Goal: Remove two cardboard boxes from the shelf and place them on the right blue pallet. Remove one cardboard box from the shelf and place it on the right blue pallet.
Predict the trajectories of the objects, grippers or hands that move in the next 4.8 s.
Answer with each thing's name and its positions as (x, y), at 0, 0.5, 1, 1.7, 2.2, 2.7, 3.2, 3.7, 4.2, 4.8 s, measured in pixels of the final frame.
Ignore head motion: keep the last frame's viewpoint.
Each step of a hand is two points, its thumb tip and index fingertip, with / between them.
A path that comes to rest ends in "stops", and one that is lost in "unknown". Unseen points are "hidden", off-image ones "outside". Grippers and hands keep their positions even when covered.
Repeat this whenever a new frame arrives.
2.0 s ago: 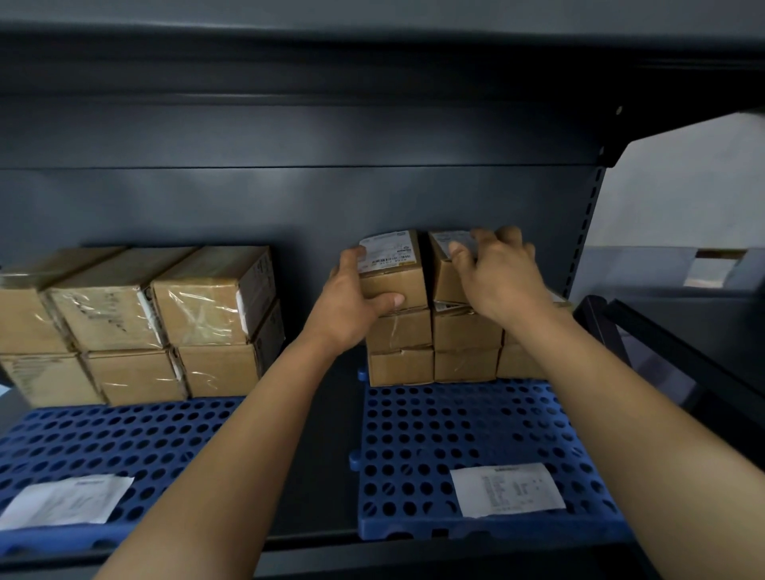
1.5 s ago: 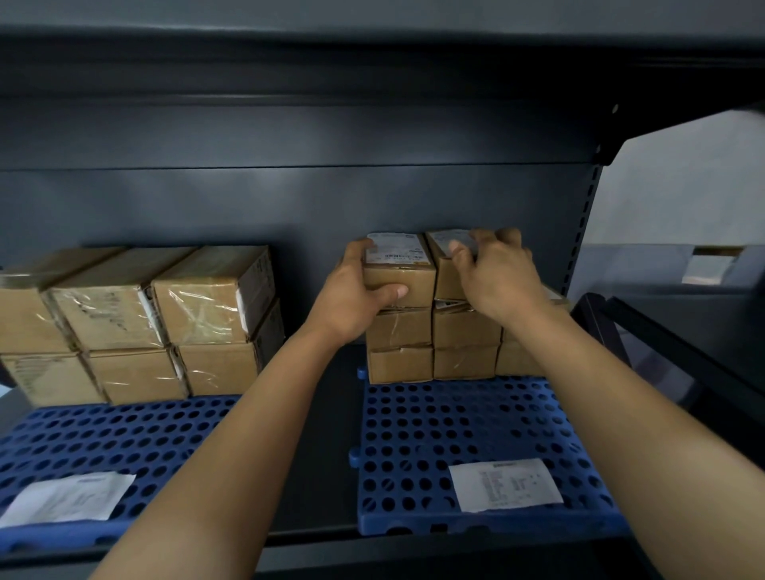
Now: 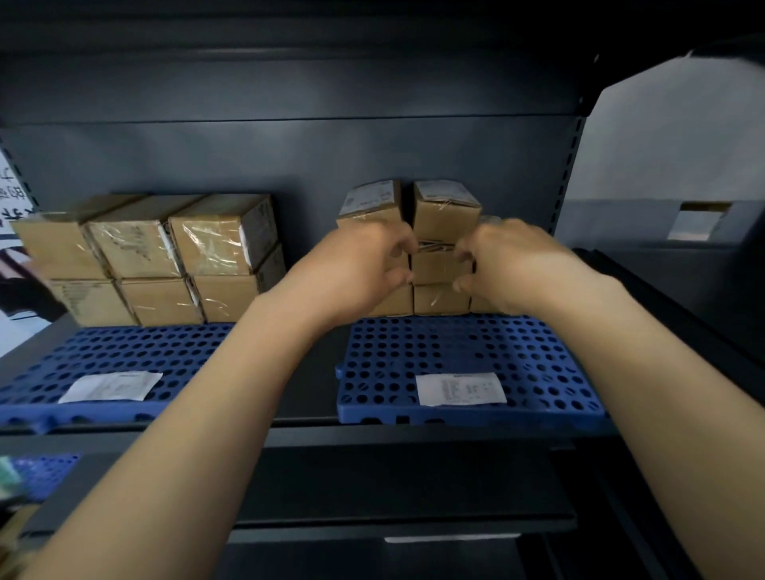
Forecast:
left hand: (412, 269)/(417, 247) (486, 358)/(497, 327) outside unknown
right hand: (458, 275)/(461, 262) (532, 356)/(530, 332) outside unknown

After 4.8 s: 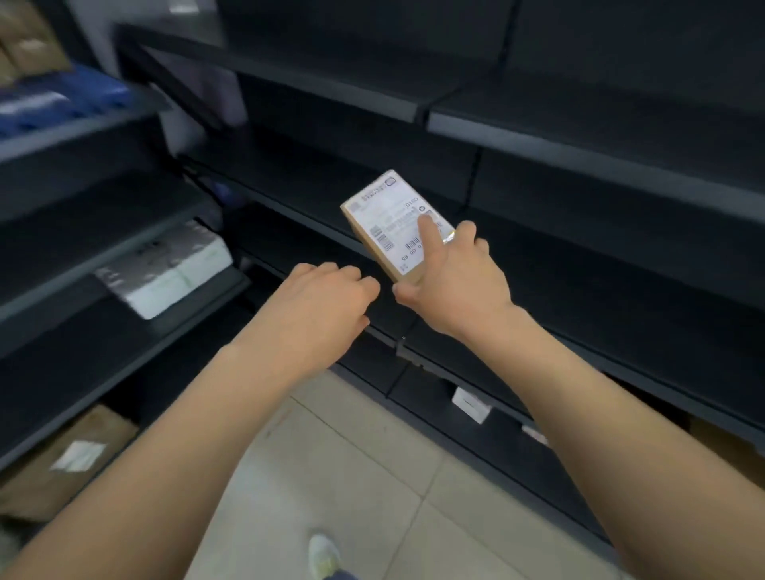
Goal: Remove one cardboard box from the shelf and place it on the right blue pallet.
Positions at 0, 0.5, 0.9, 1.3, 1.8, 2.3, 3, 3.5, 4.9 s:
small cardboard box with white label: (394, 225) (155, 83) (70, 12) outside outside outside outside stops
left hand: (375, 308)/(378, 290) (129, 162)/(131, 151) (64, 90)/(65, 79) (6, 27)/(6, 18) outside outside outside outside outside
right hand: (395, 282)/(423, 212) (156, 131)/(167, 52) (75, 49)/outside outside outside outside outside outside outside

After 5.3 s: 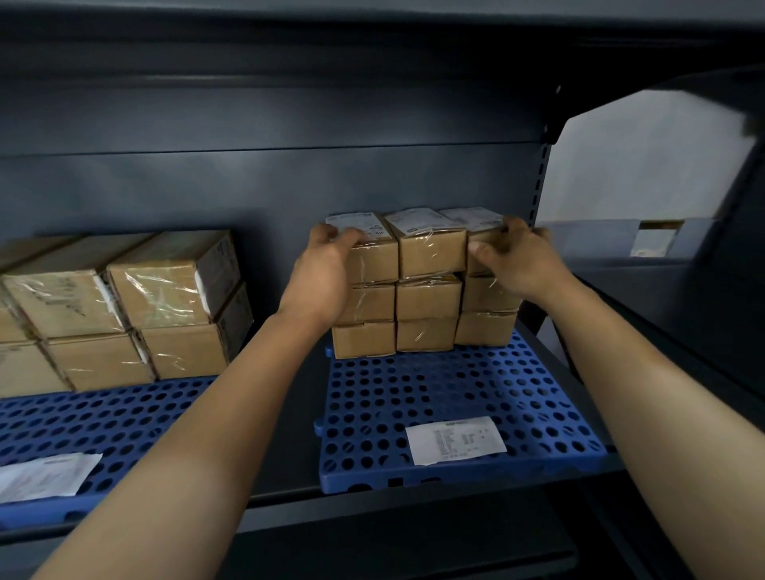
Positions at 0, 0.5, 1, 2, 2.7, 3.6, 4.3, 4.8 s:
left hand: (333, 267)/(361, 233) (331, 266)/(344, 216) (341, 267)/(333, 215) (356, 260)/(351, 211) (372, 246)/(347, 198) (363, 251)/(336, 210) (358, 251)/(332, 209) (342, 254)/(341, 219)
right hand: (471, 240)/(506, 215) (476, 238)/(518, 209) (477, 235)/(520, 211) (497, 225)/(530, 214) (501, 221)/(530, 219) (498, 215)/(525, 211) (479, 211)/(503, 199) (426, 250)/(436, 217)

